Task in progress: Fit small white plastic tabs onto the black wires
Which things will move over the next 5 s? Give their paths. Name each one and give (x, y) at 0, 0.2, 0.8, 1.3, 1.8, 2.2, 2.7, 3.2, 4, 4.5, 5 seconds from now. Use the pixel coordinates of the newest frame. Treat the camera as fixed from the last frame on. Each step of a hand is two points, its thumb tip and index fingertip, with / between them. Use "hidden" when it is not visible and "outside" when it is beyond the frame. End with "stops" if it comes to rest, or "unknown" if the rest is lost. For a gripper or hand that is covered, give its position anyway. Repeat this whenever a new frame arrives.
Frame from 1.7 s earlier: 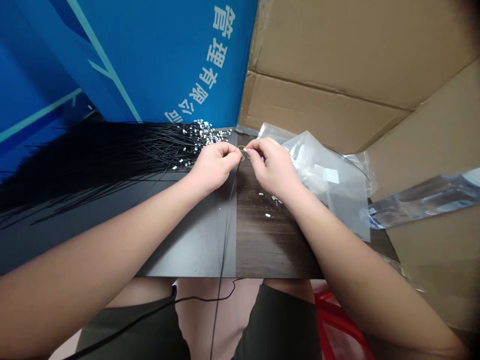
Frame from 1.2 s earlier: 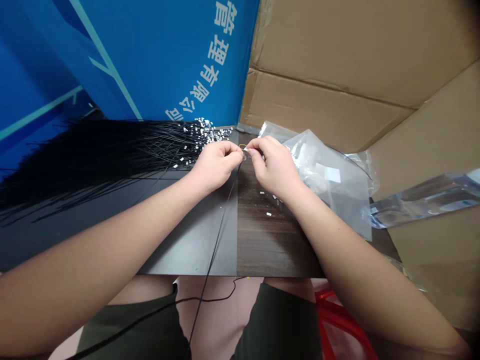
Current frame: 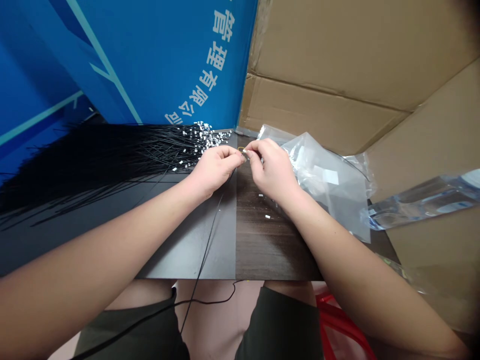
thin black wire: (206, 251) (206, 251) (187, 251) (187, 251) (185, 251) (184, 251) (179, 236) hidden hidden hidden hidden
small white plastic tab: (245, 153) (245, 153) (244, 154) (244, 154) (243, 154) (243, 153) (234, 159) hidden hidden hidden hidden
left hand: (247, 158)/(239, 165) (247, 157)/(238, 166) (245, 158)/(237, 166) (245, 159)/(237, 165) (245, 159)/(236, 166) (245, 157)/(237, 165) (232, 156)/(230, 160) (189, 124)/(187, 107) (257, 181)/(259, 186) stops
right hand: (250, 153)/(245, 158) (250, 153)/(245, 158) (249, 154)/(244, 159) (248, 154)/(244, 159) (247, 155)/(243, 160) (248, 154)/(244, 159) (263, 135)/(261, 138) (274, 144)/(273, 150) (264, 138)/(250, 135) (257, 144)/(255, 141) (250, 145)/(252, 142)

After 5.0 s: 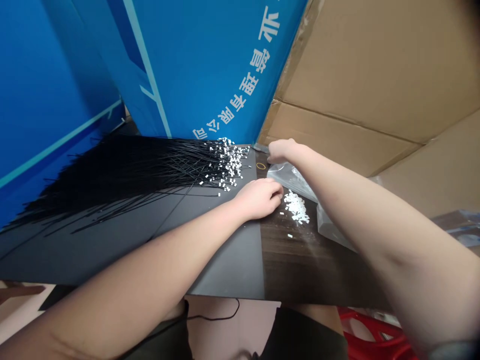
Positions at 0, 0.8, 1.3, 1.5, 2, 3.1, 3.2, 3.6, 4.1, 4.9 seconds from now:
thin black wire: hidden outside (313, 258) (316, 261) hidden (339, 266) (340, 266) (329, 268) stops
small white plastic tab: hidden hidden hidden hidden (277, 176) (279, 171) (279, 170) (279, 171) (274, 196) hidden
left hand: (279, 196)/(281, 200) (258, 160)/(257, 163) (290, 213)/(283, 209) (290, 216)/(284, 214) (287, 177)/(274, 180) (277, 175)/(277, 174) (277, 174)/(276, 175) (277, 173)/(276, 175) (277, 175)/(276, 175) (285, 205)/(291, 205)
right hand: (268, 161)/(270, 158) outside (328, 148)/(331, 158) (321, 153)/(326, 159) (289, 167)/(296, 168) (279, 172)/(282, 177) (280, 170)/(283, 178) (280, 170)/(285, 181) (280, 174)/(283, 180) (291, 167)/(292, 175)

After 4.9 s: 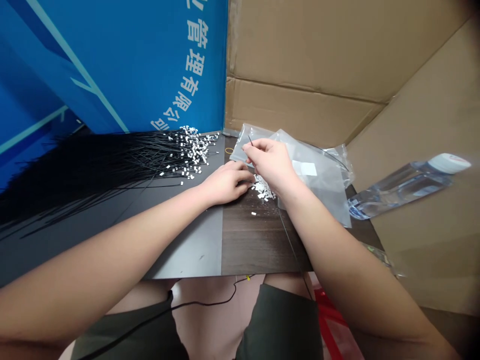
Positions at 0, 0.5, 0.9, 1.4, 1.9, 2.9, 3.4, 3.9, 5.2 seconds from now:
thin black wire: (289, 238) (292, 244) (293, 244) (290, 240) (288, 241) (289, 244) (289, 243) (283, 234) (277, 237)
small white plastic tab: hidden hidden hidden (233, 156) (230, 152) (228, 151) (228, 151) (220, 145) (227, 147)
left hand: (249, 186)/(256, 186) (250, 185)/(247, 189) (248, 182)/(247, 185) (238, 160)/(233, 166) (235, 154)/(235, 155) (235, 148)/(231, 160) (233, 153)/(229, 159) (223, 142)/(219, 149) (229, 144)/(228, 149)
right hand: (245, 146)/(245, 154) (244, 146)/(244, 153) (246, 144)/(247, 151) (235, 158)/(235, 158) (233, 154)/(229, 154) (232, 155)/(232, 157) (232, 156)/(231, 157) (232, 147)/(234, 154) (224, 152)/(230, 159)

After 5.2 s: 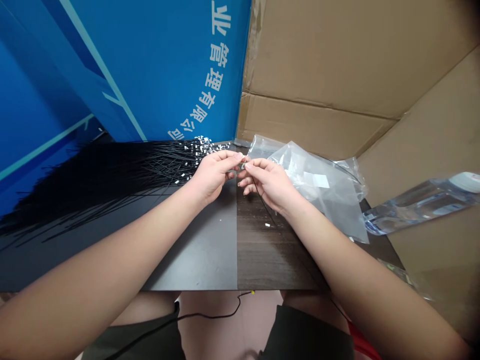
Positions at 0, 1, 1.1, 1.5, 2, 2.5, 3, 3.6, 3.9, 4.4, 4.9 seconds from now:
thin black wire: (295, 250) (295, 251) (287, 251) (268, 253) (270, 254) (273, 256) (274, 256) (277, 255) (287, 254) stops
right hand: (242, 162)/(246, 169) (242, 167)/(246, 171) (243, 167)/(246, 171) (243, 167)/(245, 175) (243, 165)/(246, 173) (242, 164)/(248, 172) (242, 167)/(247, 171) (243, 169)/(245, 172) stops

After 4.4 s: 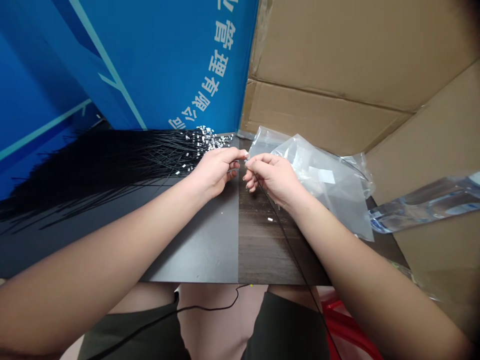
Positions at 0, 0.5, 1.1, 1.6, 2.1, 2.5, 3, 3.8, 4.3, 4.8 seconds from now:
thin black wire: (291, 247) (292, 247) (292, 248) (293, 249) (294, 249) (293, 249) (292, 248) (233, 254) (230, 256) (227, 255)
left hand: (249, 155)/(245, 156) (249, 155)/(244, 157) (251, 154)/(247, 158) (253, 153)/(248, 157) (252, 155)/(249, 160) (250, 155)/(247, 162) (249, 155)/(246, 162) (254, 157)/(251, 163) (252, 159)/(249, 166) (251, 161)/(247, 168)
right hand: (246, 165)/(249, 167) (247, 164)/(249, 166) (247, 164)/(249, 166) (248, 163)/(250, 166) (246, 164)/(250, 165) (248, 162)/(250, 165) (244, 160)/(248, 166) (257, 156)/(250, 159) (256, 157)/(249, 159) (254, 160)/(248, 161)

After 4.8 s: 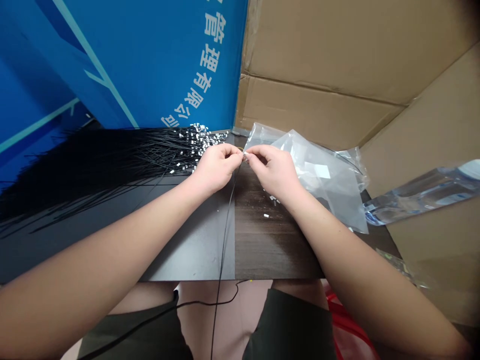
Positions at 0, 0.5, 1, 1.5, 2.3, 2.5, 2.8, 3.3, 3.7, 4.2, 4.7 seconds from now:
thin black wire: (223, 253) (210, 253) (194, 249) (200, 251) (196, 252) stops

